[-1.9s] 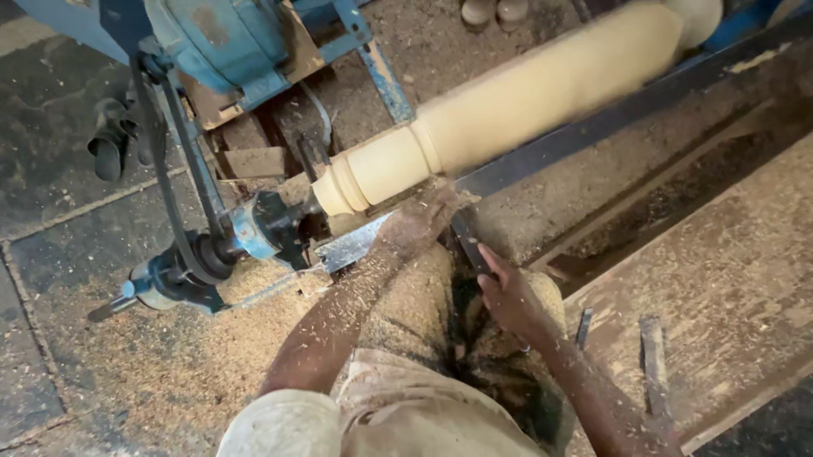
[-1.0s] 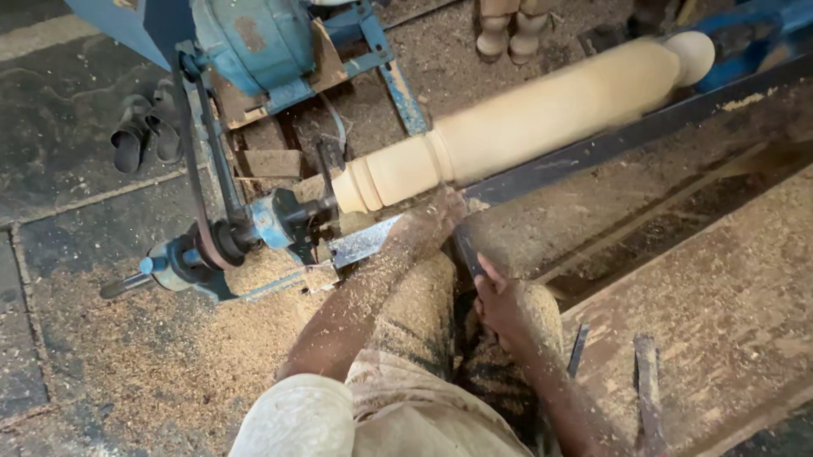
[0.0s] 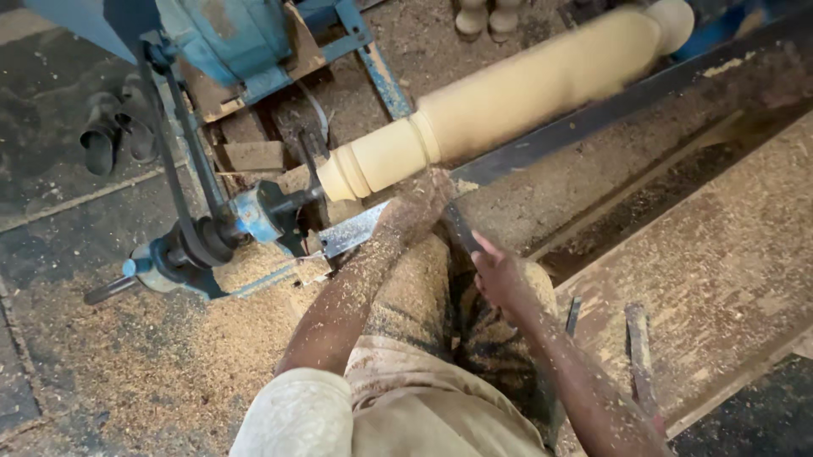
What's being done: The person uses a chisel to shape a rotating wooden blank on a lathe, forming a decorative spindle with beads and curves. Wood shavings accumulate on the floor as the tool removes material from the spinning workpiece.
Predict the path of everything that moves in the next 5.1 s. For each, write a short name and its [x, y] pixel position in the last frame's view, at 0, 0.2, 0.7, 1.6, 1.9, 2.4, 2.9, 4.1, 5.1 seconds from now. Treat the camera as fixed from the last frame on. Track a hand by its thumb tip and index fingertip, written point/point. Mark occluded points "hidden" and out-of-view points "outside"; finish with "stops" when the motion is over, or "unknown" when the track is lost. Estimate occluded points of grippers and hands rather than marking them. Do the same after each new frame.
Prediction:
long flat dark metal chisel: [462, 234] [461, 236] [460, 231] [499, 281] [469, 245] [467, 237] [475, 229] [474, 240] [469, 240]
left hand: [435, 208]/[448, 184] [436, 207]/[449, 183] [438, 202]/[447, 182] [483, 271]/[485, 273] [461, 249]/[459, 240] [448, 211]/[462, 187] [442, 185]/[456, 170] [445, 213]/[460, 187] [443, 210]/[454, 183]
right hand: [474, 257]/[476, 235] [473, 263]/[473, 239] [471, 255]/[470, 232] [527, 325]/[522, 304] [477, 288]/[474, 295] [470, 271]/[475, 246] [481, 268]/[486, 238] stops

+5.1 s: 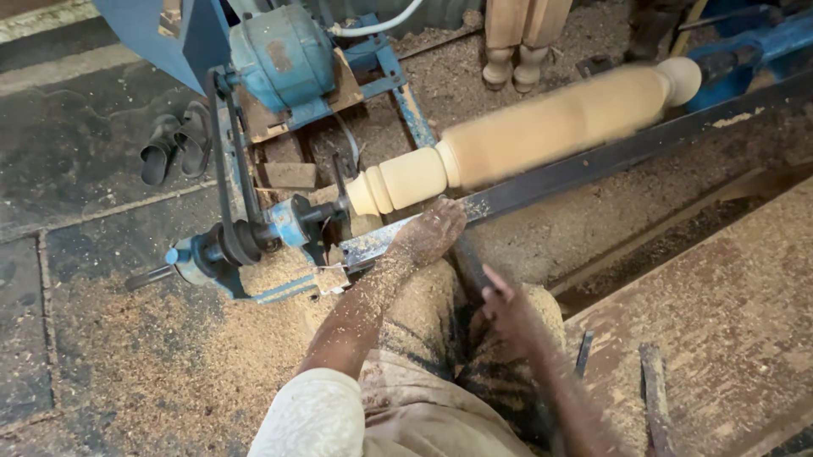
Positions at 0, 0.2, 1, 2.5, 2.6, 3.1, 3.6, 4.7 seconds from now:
long flat dark metal chisel: [471, 265] [484, 256] [468, 259] [474, 257] [465, 278] [451, 272] [451, 270] [467, 292]
left hand: [448, 235]/[461, 210] [450, 234]/[463, 208] [447, 235]/[461, 209] [472, 269]/[469, 263] [447, 259]/[462, 231] [443, 243]/[463, 220] [436, 221]/[457, 207] [368, 238]/[376, 202]
right hand: [486, 290]/[487, 264] [500, 282]/[497, 258] [476, 287]/[479, 264] [461, 305]/[458, 305] [456, 306]/[446, 315] [443, 304]/[454, 279] [445, 298]/[457, 271] [470, 328]/[468, 307]

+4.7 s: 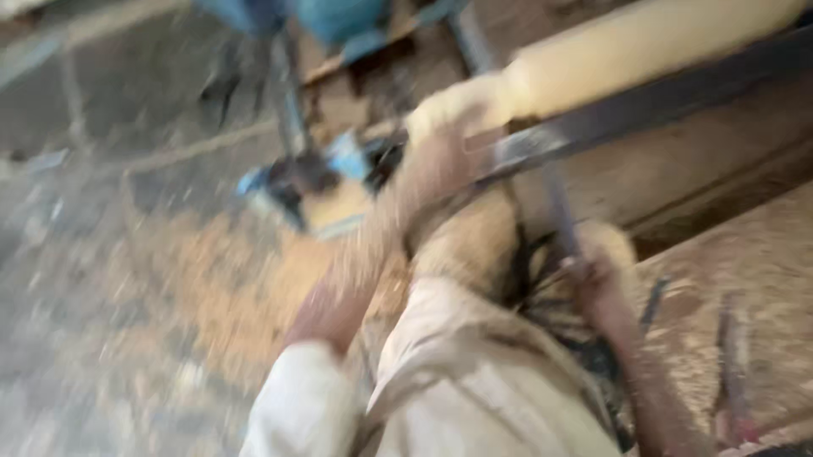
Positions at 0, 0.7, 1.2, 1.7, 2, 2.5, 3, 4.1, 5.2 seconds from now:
long flat dark metal chisel: [567, 228] [482, 205] [408, 284] [587, 279] [586, 223] [528, 235] [539, 216] [545, 213] [545, 207]
left hand: [461, 170]/[474, 131] [325, 66]/[323, 57] [349, 33]/[368, 22] [484, 129]/[483, 105] [594, 244]/[595, 240] [509, 193]/[532, 170] [509, 187]/[531, 159] stops
right hand: [566, 266]/[567, 244] [488, 315]/[482, 274] [471, 389]/[456, 358] [610, 319]/[597, 269] [596, 271]/[626, 273] [533, 265]/[528, 263] [547, 252]/[550, 226] [560, 243]/[559, 215] [557, 241]/[557, 211]

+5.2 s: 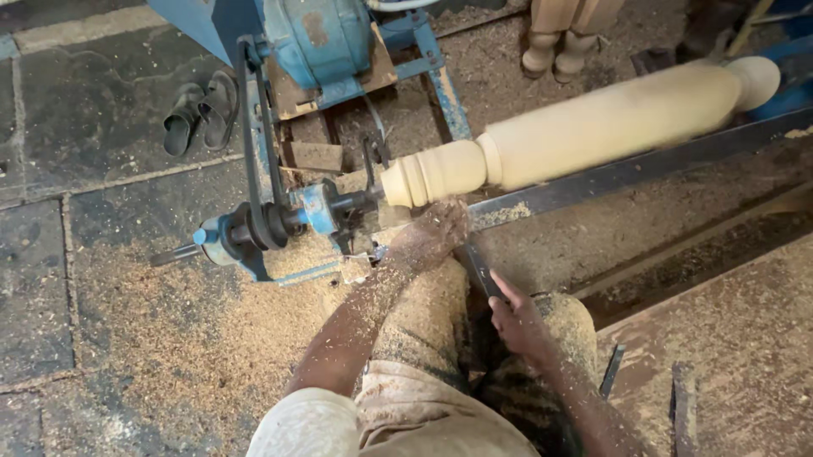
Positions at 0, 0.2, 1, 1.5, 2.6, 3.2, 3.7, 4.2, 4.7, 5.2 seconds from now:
long flat dark metal chisel: [480, 269] [484, 267] [485, 274] [479, 280] [460, 275] [471, 271] [482, 263] [475, 271] [471, 259] [464, 271]
left hand: [448, 245]/[464, 217] [448, 241]/[466, 216] [472, 251]/[482, 219] [447, 264]/[472, 239] [443, 247]/[461, 222] [442, 243]/[462, 220] [445, 245]/[457, 220] [445, 245]/[460, 221] [419, 228]/[439, 205] [444, 240]/[455, 216]
right hand: [491, 303]/[490, 272] [497, 301]/[495, 271] [507, 313]/[507, 281] [491, 313]/[492, 285] [459, 306]/[468, 282] [479, 307]/[481, 281] [499, 293]/[494, 267] [489, 300]/[489, 276] [486, 299]/[486, 271] [469, 302]/[473, 278]

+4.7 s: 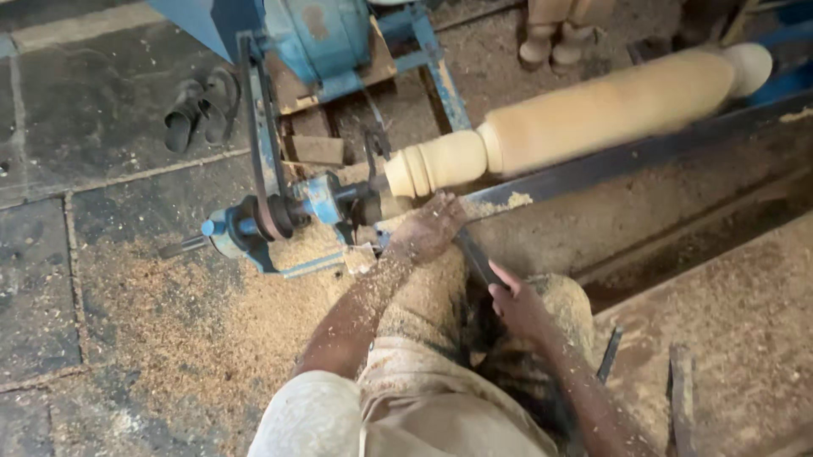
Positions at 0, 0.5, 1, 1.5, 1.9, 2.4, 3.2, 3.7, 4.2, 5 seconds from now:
long flat dark metal chisel: [476, 258] [469, 270] [463, 269] [475, 271] [467, 267] [481, 266] [473, 273] stops
left hand: [425, 227]/[444, 205] [449, 240]/[459, 216] [448, 237]/[462, 212] [445, 244]/[461, 218] [447, 246]/[462, 220] [450, 238]/[460, 215] [422, 274]/[445, 248] [445, 243]/[457, 219] stops
right hand: [491, 297]/[490, 270] [475, 300]/[478, 276] [461, 299]/[469, 276] [482, 301]/[484, 277] [473, 302]/[477, 278] [495, 291]/[494, 266] [484, 311]/[484, 286] [483, 303]/[481, 277] [482, 302]/[481, 277] [475, 305]/[476, 282]

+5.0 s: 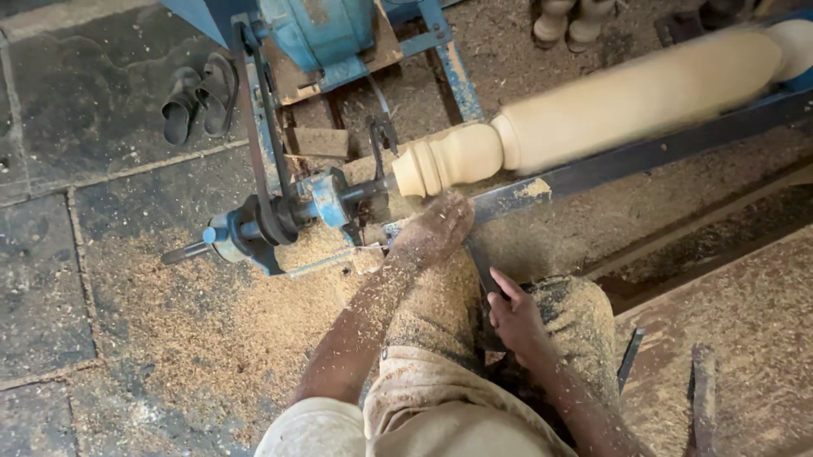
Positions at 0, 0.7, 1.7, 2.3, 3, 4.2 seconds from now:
long flat dark metal chisel: [481, 264] [478, 263] [489, 264] [499, 255] [493, 258] [498, 255]
left hand: [450, 231]/[467, 208] [449, 227]/[463, 205] [465, 234]/[483, 213] [465, 227]/[482, 203] [454, 204]/[476, 196] [476, 219]/[490, 197]
right hand: [489, 299]/[490, 273] [484, 296]/[487, 270] [493, 299]/[499, 271] [515, 289]/[513, 259] [502, 293]/[503, 264] [508, 290]/[510, 261]

